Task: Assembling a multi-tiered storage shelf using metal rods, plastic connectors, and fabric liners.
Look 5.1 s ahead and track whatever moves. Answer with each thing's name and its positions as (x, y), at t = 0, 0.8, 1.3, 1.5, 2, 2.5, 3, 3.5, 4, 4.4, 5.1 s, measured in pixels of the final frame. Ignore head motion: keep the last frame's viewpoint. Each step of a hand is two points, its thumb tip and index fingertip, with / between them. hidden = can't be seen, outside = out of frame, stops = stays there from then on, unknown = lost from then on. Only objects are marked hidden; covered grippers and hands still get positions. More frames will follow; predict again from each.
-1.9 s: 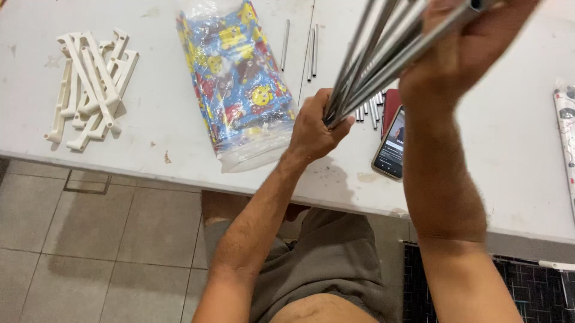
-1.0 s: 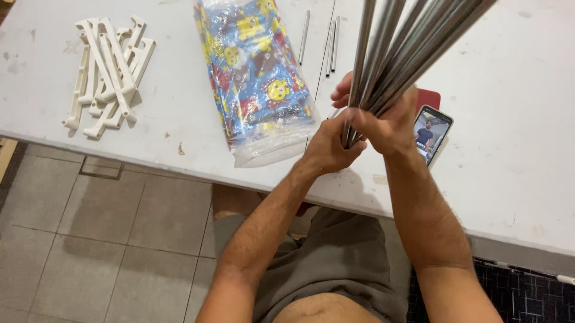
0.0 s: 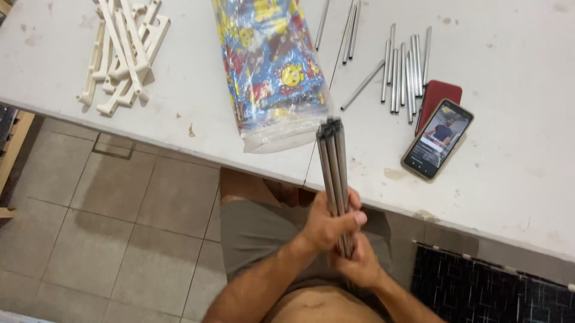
bundle of long metal rods: (336, 187) (339, 198) (339, 138) (320, 103) (317, 72) (293, 60) stops
bundle of short metal rods: (404, 74) (404, 74) (404, 74) (404, 74) (404, 74) (404, 74) (383, 57) (369, 58) (359, 55) (342, 24) (310, 24)
clear plastic bag with colorful fabric liners: (271, 63) (276, 56) (280, 72) (284, 78) (294, 83) (279, 66) stops
left hand: (362, 210)/(358, 195) (274, 103)/(269, 108) (318, 132)/(315, 135) (336, 139)/(334, 140) (346, 153)/(349, 154) (271, 133)/(281, 115) (259, 135)/(267, 117) (257, 137)/(266, 118) (258, 135)/(265, 117) (257, 135)/(263, 116) (249, 136)/(260, 116)
right hand: (331, 255)/(337, 228) (377, 271)/(385, 264) (378, 215)/(387, 203) (358, 172)/(370, 167) (320, 138)/(333, 129) (373, 126)/(369, 110) (360, 72)/(407, 45) (373, 72)/(382, 68) (375, 60)/(387, 58) (363, 22)/(372, 21) (335, 26)/(342, 21)

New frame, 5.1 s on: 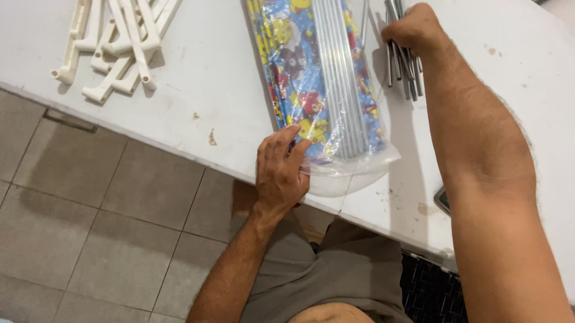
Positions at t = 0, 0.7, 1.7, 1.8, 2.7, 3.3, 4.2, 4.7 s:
bundle of short metal rods: (402, 49) (436, 49) (478, 175) (478, 172) (473, 172) (382, 220) (326, 75) (296, 31)
clear plastic bag with colorful fabric liners: (322, 85) (322, 85) (322, 85) (322, 85) (322, 85) (324, 85) (339, 99) (319, 97)
left hand: (287, 161)/(308, 142) (322, 178)/(316, 152) (497, 203)/(506, 147) (515, 203)/(525, 145) (493, 179)/(491, 162) (324, 170)/(323, 150) (403, 186)/(398, 194) (329, 201)/(330, 169)
right hand: (385, 37)/(395, 33) (415, 42)/(429, 38) (448, 160)/(463, 152) (440, 163)/(451, 155) (436, 174)/(439, 160) (385, 243)/(384, 215) (315, 96)/(331, 83) (332, 182)/(337, 143)

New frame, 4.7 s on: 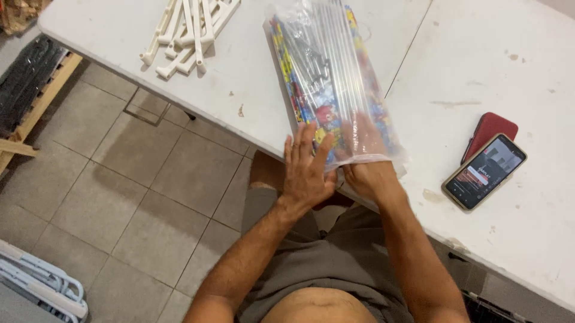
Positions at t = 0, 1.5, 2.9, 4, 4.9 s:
bunch of white plastic connectors: (187, 29) (219, 36) (231, 31) (206, 9) (415, 84)
clear plastic bag with colorful fabric liners: (331, 83) (332, 67) stops
left hand: (331, 171)/(331, 137) (227, 60)/(197, 6) (226, 58)/(214, 25) (231, 15)/outside (423, 134)/(415, 101)
right hand: (336, 158)/(344, 122) (363, 183)/(366, 182) (364, 182)/(367, 182) (362, 185)/(367, 183) (405, 146)/(423, 120)

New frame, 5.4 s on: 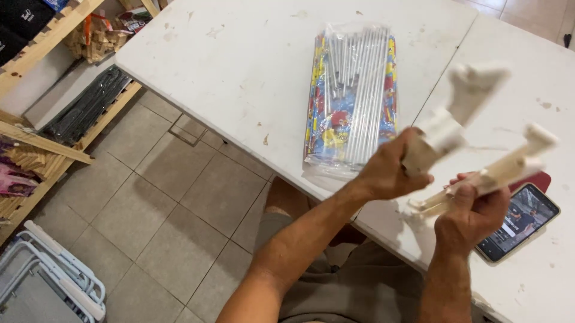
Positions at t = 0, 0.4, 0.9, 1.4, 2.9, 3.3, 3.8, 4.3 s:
bunch of white plastic connectors: (458, 153) (470, 171) (456, 177) (470, 165) (429, 198) (377, 230) (368, 220) (352, 219)
left hand: (430, 179)/(420, 149) (429, 208)/(441, 160) (426, 215)/(435, 164) (418, 224)/(428, 153) (396, 222)/(411, 181) (334, 152)/(330, 154) (365, 156)/(357, 158) (361, 141)/(357, 141)
right hand: (468, 182)/(479, 176) (442, 186)/(474, 174) (405, 203)/(468, 176) (423, 185)/(457, 177) (389, 249)/(399, 221) (355, 271)/(358, 252) (339, 251)/(351, 234) (330, 253)/(343, 238)

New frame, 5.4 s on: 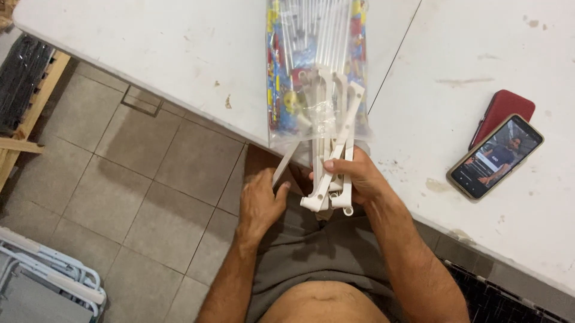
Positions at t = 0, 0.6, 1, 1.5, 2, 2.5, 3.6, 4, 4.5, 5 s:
bunch of white plastic connectors: (329, 139) (328, 120) (329, 97) (328, 87) (322, 87) (324, 79) (327, 62) (330, 55) (327, 45) (323, 37)
clear plastic bag with colorful fabric liners: (317, 67) (317, 67) (317, 67) (317, 67) (317, 67) (317, 67) (322, 52) (325, 51) (323, 52) (319, 50)
left hand: (287, 184)/(275, 174) (304, 158)/(293, 146) (320, 183)/(299, 127) (341, 176)/(309, 126) (329, 165)/(311, 134) (313, 145)/(303, 119) (306, 150)/(308, 134) (314, 130)/(319, 127) (320, 137)/(319, 138) (316, 137)/(314, 137)
right hand: (319, 168)/(320, 154) (322, 143)/(317, 139) (326, 114)/(326, 118) (326, 101)/(342, 89) (337, 163)/(340, 138) (339, 139)/(339, 127) (330, 122)/(343, 109) (319, 137)/(326, 129) (311, 124)/(318, 116) (298, 96)/(315, 75)

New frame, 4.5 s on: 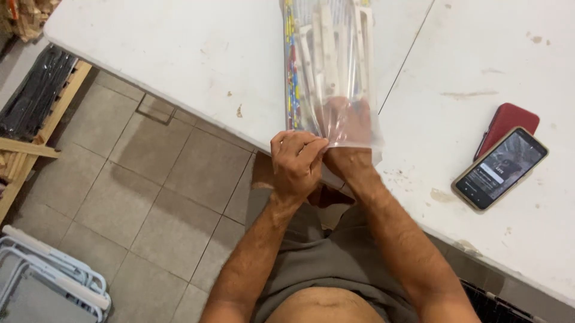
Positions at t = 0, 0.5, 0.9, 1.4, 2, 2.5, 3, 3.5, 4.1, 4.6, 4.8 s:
bunch of white plastic connectors: (334, 58) (331, 51) (330, 52) (329, 51) (327, 51) (324, 52) (325, 53) (328, 51) (324, 54) stops
left hand: (327, 144)/(326, 144) (323, 144)/(322, 144) (322, 145)/(320, 145) (324, 146)/(322, 145) (322, 157)/(306, 132) (292, 138)/(290, 127) (291, 137)/(288, 133) stops
right hand: (318, 132)/(325, 125) (307, 106)/(323, 87) (313, 100)/(310, 102) (315, 100)/(295, 98) (314, 149)/(313, 111) (337, 109)/(324, 109) (305, 150)/(308, 134) (308, 115)/(308, 113) (324, 131)/(333, 130) (303, 173)/(301, 151) (306, 187)/(298, 177)

